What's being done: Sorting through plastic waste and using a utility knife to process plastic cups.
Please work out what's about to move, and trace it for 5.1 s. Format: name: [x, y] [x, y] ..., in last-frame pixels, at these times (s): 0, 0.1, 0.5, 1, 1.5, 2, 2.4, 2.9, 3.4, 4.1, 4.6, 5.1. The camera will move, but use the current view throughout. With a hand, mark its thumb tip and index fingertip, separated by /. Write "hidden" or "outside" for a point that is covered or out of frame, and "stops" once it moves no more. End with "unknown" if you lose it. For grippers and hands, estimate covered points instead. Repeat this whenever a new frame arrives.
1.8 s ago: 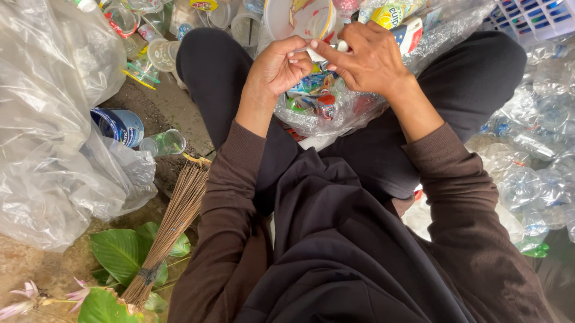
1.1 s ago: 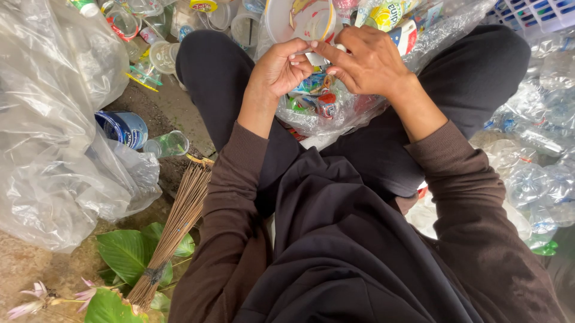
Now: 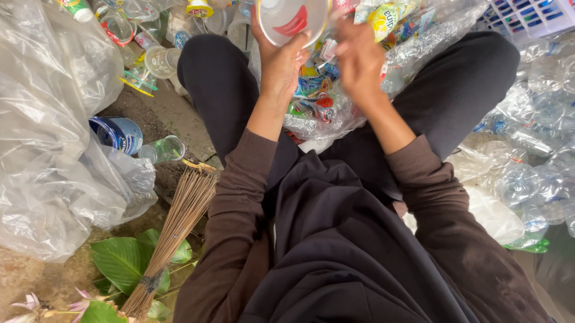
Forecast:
clear plastic cup with red logo: [292, 20] [279, 22] [302, 22] [304, 15] [295, 18] [324, 36] [305, 11] [298, 14] stops
red, white and blue utility knife: [361, 59] [392, 25] [355, 61] [363, 28] [368, 35] [375, 30] [338, 45] [339, 40] [338, 41] [338, 38] [339, 36] [342, 34]
left hand: [302, 39]/[260, 6] [297, 41]/[252, 9] [311, 45]/[270, 3] [317, 44]/[268, 7] [316, 47]/[257, 14] [329, 37]/[304, 2] [312, 37]/[312, 7] [323, 39]/[320, 19] [327, 40]/[321, 22] [327, 35]/[320, 17] [322, 36]/[318, 9] [325, 34]/[319, 12]
right hand: [346, 35]/[340, 10] [385, 11]/outside [367, 24]/[338, 9] [342, 22]/[347, 19] [349, 28]/[354, 11] [347, 20]/[353, 15] [328, 40]/[338, 2] [325, 37]/[327, 5] [328, 40]/[336, 8] [331, 30]/[330, 8] [332, 29]/outside [331, 30]/[329, 1]

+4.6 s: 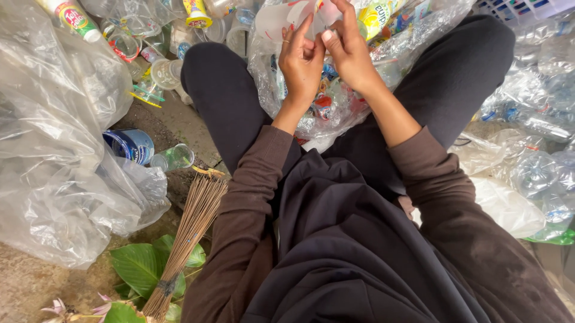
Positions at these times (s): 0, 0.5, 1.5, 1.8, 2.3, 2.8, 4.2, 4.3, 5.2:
red, white and blue utility knife: [336, 38] [338, 36] [342, 43] [340, 44] [339, 46] [343, 50] [342, 47] [352, 30] [340, 39]
right hand: [328, 32]/outside [327, 33]/[323, 5] [326, 42]/outside [324, 47]/[337, 4] [323, 47]/[329, 10] [318, 46]/[322, 9] [329, 24]/[327, 5] [349, 6]/[350, 3] [322, 33]/[316, 9]

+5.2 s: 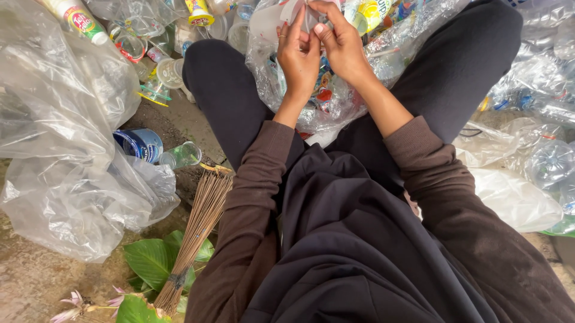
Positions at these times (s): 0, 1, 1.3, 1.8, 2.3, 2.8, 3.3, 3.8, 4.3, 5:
clear plastic cup with red logo: [287, 20] [288, 16] [289, 10] [311, 17] [304, 10] outside [296, 14] [294, 21] [282, 21] [267, 18]
red, white and blue utility knife: [336, 34] [371, 51] [365, 52] [357, 30] [339, 40] [356, 53] [353, 38] [352, 48] [337, 67] [340, 74]
left hand: [315, 35]/[302, 8] [273, 31]/[254, 1] [274, 27]/[254, 1] [289, 39]/[287, 27] [269, 47]/[268, 43] [277, 44]/[280, 45] [307, 53]/[313, 58] [312, 58]/[312, 49] [313, 44]/[307, 48] [297, 34]/[290, 39]
right hand: [317, 29]/[311, 5] [350, 19]/[353, 18] [338, 28]/[348, 32] [340, 27]/[349, 31] [326, 42]/[331, 39] [330, 44]/[332, 36] [328, 32]/[342, 19] [324, 40]/[330, 24] [318, 44]/[320, 52] [330, 48]/[334, 49]

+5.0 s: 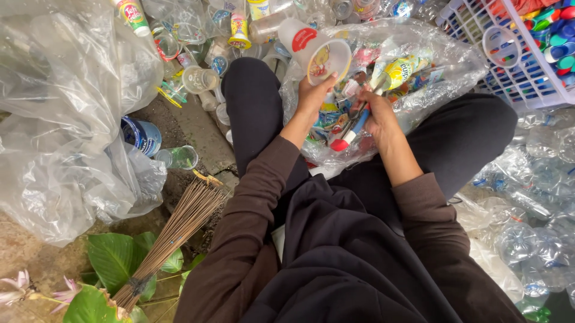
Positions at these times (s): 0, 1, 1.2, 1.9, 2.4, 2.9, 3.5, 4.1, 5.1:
clear plastic cup with red logo: [314, 52] [329, 63] [329, 65] [325, 65] [319, 67] [330, 69] [328, 71] [330, 68] [321, 60]
red, white and blue utility knife: [361, 115] [362, 106] [367, 104] [374, 95] [383, 87] [382, 97] [391, 92] [370, 107] [373, 106]
left hand: [335, 72]/[327, 75] [335, 73]/[337, 73] [335, 77]/[337, 76] [330, 80]/[332, 79] [329, 81]/[332, 76] [332, 84]/[332, 72] [328, 84]/[331, 72] [334, 85]/[320, 55] [336, 81]/[346, 74]
right hand: [359, 91]/[361, 93] [358, 83]/[354, 73] [361, 83]/[359, 73] [342, 92]/[356, 79] [366, 78]/[380, 66] [356, 99]/[366, 84] [355, 88]/[356, 69] [372, 85]/[363, 70] [356, 99]/[363, 71]

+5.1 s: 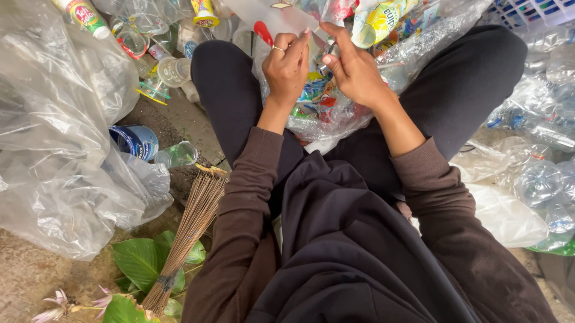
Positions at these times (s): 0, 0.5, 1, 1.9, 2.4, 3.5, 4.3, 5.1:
clear plastic cup with red logo: [277, 20] [274, 21] [274, 20] [294, 18] [290, 27] [290, 19] [321, 29] [299, 11]
red, white and blue utility knife: [346, 61] [347, 62] [346, 65] [344, 69] [341, 59] [354, 65] [362, 52] [338, 42]
left hand: [300, 41]/[307, 30] [297, 39]/[302, 34] [295, 37]/[303, 34] [322, 43]/[318, 19] [309, 45]/[313, 38] [300, 40]/[308, 37] [322, 60]/[332, 55] [305, 37]/[303, 1]
right hand: [325, 58]/[326, 22] [326, 49]/[321, 28] [339, 42]/[332, 15] [348, 28]/[333, 18] [323, 60]/[335, 23] [318, 61]/[319, 34] [344, 30]/[351, 24] [328, 32]/[343, 4]

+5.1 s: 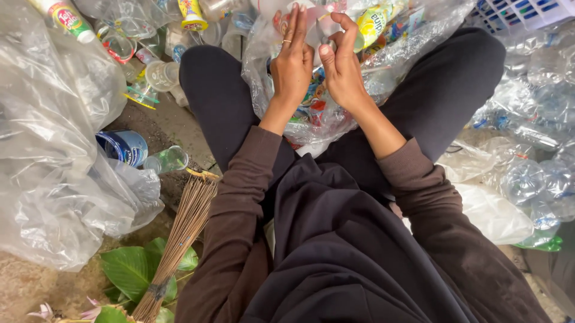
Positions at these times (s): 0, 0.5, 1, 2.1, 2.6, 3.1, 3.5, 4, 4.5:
clear plastic cup with red logo: [296, 22] [290, 23] [291, 25] [289, 31] [298, 33] [320, 36] [316, 38] [317, 34] [329, 26]
red, white and blue utility knife: [334, 52] [327, 53] [332, 70] [332, 51] [356, 30] [360, 50] [354, 48] [351, 50] [369, 33]
left hand: [302, 46]/[300, 12] [304, 45]/[307, 16] [300, 49]/[301, 17] [307, 49]/[309, 21] [297, 49]/[300, 16] [302, 35]/[299, 13] [294, 36]/[295, 23] [295, 34]/[291, 37] [285, 26]/[313, 30]
right hand: [325, 43]/[339, 16] [312, 47]/[321, 21] [326, 43]/[327, 22] [319, 42]/[321, 22] [352, 19]/[348, 10] [341, 35]/[348, 32] [334, 38]/[348, 45] [337, 41]/[349, 42] [352, 22]/[361, 29]

